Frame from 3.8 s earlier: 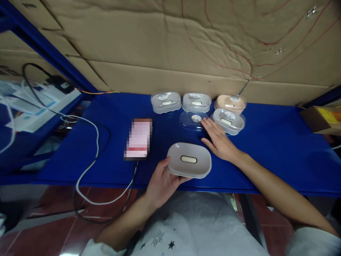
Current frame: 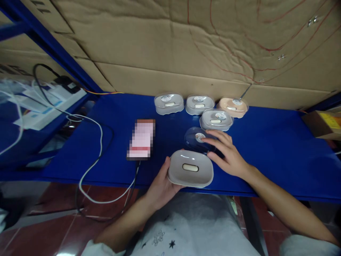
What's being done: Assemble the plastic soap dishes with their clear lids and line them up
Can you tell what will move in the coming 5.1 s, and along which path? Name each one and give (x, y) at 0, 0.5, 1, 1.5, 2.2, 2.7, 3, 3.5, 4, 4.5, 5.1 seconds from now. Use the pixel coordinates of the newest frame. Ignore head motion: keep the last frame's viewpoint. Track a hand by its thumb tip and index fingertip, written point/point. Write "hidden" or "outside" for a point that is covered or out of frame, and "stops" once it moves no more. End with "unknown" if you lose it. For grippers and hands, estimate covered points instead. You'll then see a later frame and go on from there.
cream soap dish base: (190, 170) (187, 169) (189, 175) (186, 166) (191, 170) (183, 174) (189, 167) (185, 164) (185, 161) (189, 167) (188, 163)
grey slotted soap tray: (191, 168) (188, 164) (194, 158) (205, 141) (197, 149) (196, 161) (189, 164) (185, 160) (184, 159) (188, 165) (188, 160)
clear lid with sticker: (199, 140) (202, 137) (202, 137) (202, 137) (202, 137) (202, 137) (202, 137) (202, 137) (202, 137) (201, 140) (188, 157)
left hand: (170, 156)/(185, 152) (164, 155)/(178, 147) (167, 158)/(182, 151) (167, 160)/(168, 146) (188, 179)/(175, 150) (188, 186)/(165, 151) (187, 182)/(165, 146) (165, 159)/(174, 150) (162, 156)/(171, 150) (171, 159)/(181, 155) (165, 153)/(178, 148)
right hand: (206, 157)/(201, 143) (196, 186)/(185, 165) (207, 173)/(195, 159) (210, 159)/(204, 144) (203, 169)/(196, 154) (206, 181)/(196, 169) (196, 189)/(186, 170) (195, 182)/(185, 167) (202, 174)/(192, 152) (208, 151)/(203, 134) (194, 179)/(188, 154)

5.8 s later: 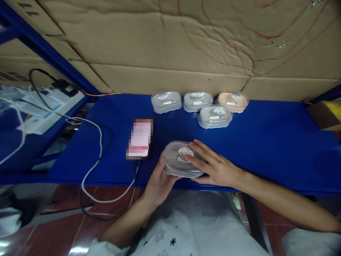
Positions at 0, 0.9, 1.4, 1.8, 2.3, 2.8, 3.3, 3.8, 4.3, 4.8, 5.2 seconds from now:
cream soap dish base: (184, 162) (185, 163) (185, 161) (184, 160) (180, 164) (179, 167) (179, 167) (213, 147) (230, 139) stops
grey slotted soap tray: (184, 159) (185, 160) (185, 159) (185, 158) (181, 162) (180, 165) (180, 164) (213, 145) (231, 137) stops
clear lid with sticker: (185, 156) (185, 156) (186, 155) (186, 154) (185, 160) (184, 163) (183, 162) (214, 142) (232, 134) stops
cream soap dish base: (231, 104) (231, 104) (231, 104) (231, 104) (231, 104) (231, 104) (231, 104) (231, 104) (231, 104) (239, 111) (243, 102)
peach slotted soap tray: (232, 102) (232, 102) (232, 102) (232, 102) (232, 102) (232, 102) (232, 102) (232, 102) (232, 102) (239, 107) (250, 94)
clear lid with sticker: (233, 99) (233, 99) (233, 99) (233, 99) (233, 99) (233, 99) (233, 99) (233, 99) (233, 99) (240, 104) (224, 121)
left hand: (165, 154)/(174, 147) (159, 158)/(172, 146) (160, 155)/(170, 145) (159, 154)/(169, 145) (162, 160)/(172, 145) (158, 163)/(173, 151) (157, 161)/(172, 149) (175, 162)/(176, 146) (184, 171)/(189, 161) (186, 173)/(192, 164) (185, 171)/(186, 153)
right hand: (194, 178)/(185, 156) (196, 186)/(188, 153) (195, 185)/(190, 151) (194, 183)/(192, 150) (198, 185)/(190, 156) (199, 189)/(187, 163) (195, 188)/(185, 162) (226, 160)/(217, 141) (247, 127)/(240, 112) (236, 120)/(242, 100) (256, 95)/(252, 91)

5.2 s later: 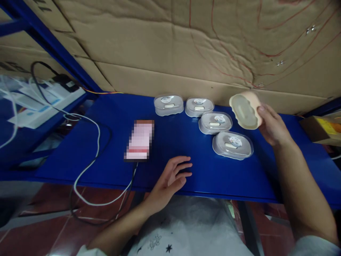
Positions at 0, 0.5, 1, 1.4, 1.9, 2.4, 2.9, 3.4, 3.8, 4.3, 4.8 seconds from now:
cream soap dish base: (244, 112) (189, 171) (191, 170) (191, 173) (190, 182) (183, 182) (188, 183) (197, 191) (181, 177) (182, 166) (181, 167)
peach slotted soap tray: (250, 105) (189, 168) (191, 167) (192, 171) (192, 168) (193, 150) (194, 147) (194, 147) (184, 163) (183, 162) (181, 165)
clear lid with sticker: (225, 129) (190, 165) (194, 145) (196, 141) (199, 127) stops
left hand: (185, 176)/(187, 158) (187, 184)/(169, 147) (188, 187)/(167, 147) (189, 191)/(174, 153) (191, 192)/(174, 154) (182, 200)/(177, 164) (183, 193)/(178, 167) (184, 186)/(189, 175) (165, 158)/(177, 156) (160, 156)/(177, 155) (163, 156)/(176, 154)
right hand: (256, 106)/(252, 103) (199, 167)/(191, 155) (202, 157)/(195, 140) (200, 160)/(192, 147) (196, 188)/(189, 169) (193, 167)/(189, 152) (199, 176)/(189, 172) (199, 164)/(192, 152) (200, 181)/(190, 171) (196, 179)/(186, 172) (196, 178)/(185, 171)

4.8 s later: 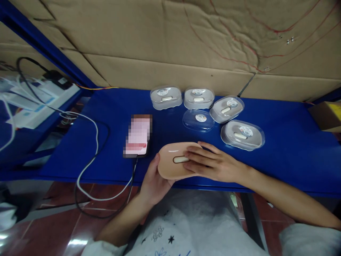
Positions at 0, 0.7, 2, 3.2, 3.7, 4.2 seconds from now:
cream soap dish base: (181, 161) (188, 172) (184, 165) hidden hidden hidden
peach slotted soap tray: (181, 159) (188, 170) (184, 163) (214, 129) (227, 128) (226, 134)
clear lid with sticker: (199, 119) (198, 136) (186, 160) (216, 126) (227, 125) (227, 131)
cream soap dish base: (199, 100) (199, 100) (199, 100) (199, 100) (186, 121) (185, 156)
grey slotted soap tray: (199, 99) (199, 99) (199, 99) (199, 99) (186, 119) (185, 154)
clear lid with sticker: (199, 95) (199, 95) (199, 95) (199, 95) (187, 116) (185, 150)
left hand: (162, 152)/(176, 149) (170, 160)/(182, 158) (168, 158)/(181, 148) (183, 173)/(185, 157) (183, 175)/(183, 158) (189, 171)/(186, 150)
right hand: (197, 172)/(185, 166) (198, 149)/(196, 130) (189, 185)/(180, 157) (199, 135)/(200, 111) (191, 131)/(186, 114) (211, 152)/(198, 142)

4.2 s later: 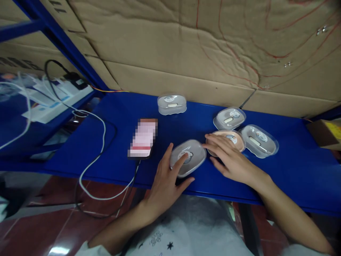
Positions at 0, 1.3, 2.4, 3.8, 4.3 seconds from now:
peach slotted soap tray: (227, 142) (239, 137) stops
clear lid with sticker: (228, 139) (240, 134) stops
cream soap dish base: (188, 161) (198, 175) (198, 168) (187, 164) (191, 168)
grey slotted soap tray: (188, 159) (196, 174) (200, 134) (187, 160) (191, 166)
clear lid with sticker: (188, 155) (199, 116) stops
left hand: (190, 177)/(189, 155) (193, 192)/(188, 158) (188, 181)/(188, 180) (170, 155)/(181, 151) (179, 163)/(185, 155)
right hand: (213, 159)/(201, 148) (202, 178)/(195, 169) (205, 158)/(198, 147) (192, 181)/(183, 170) (201, 140)/(199, 123)

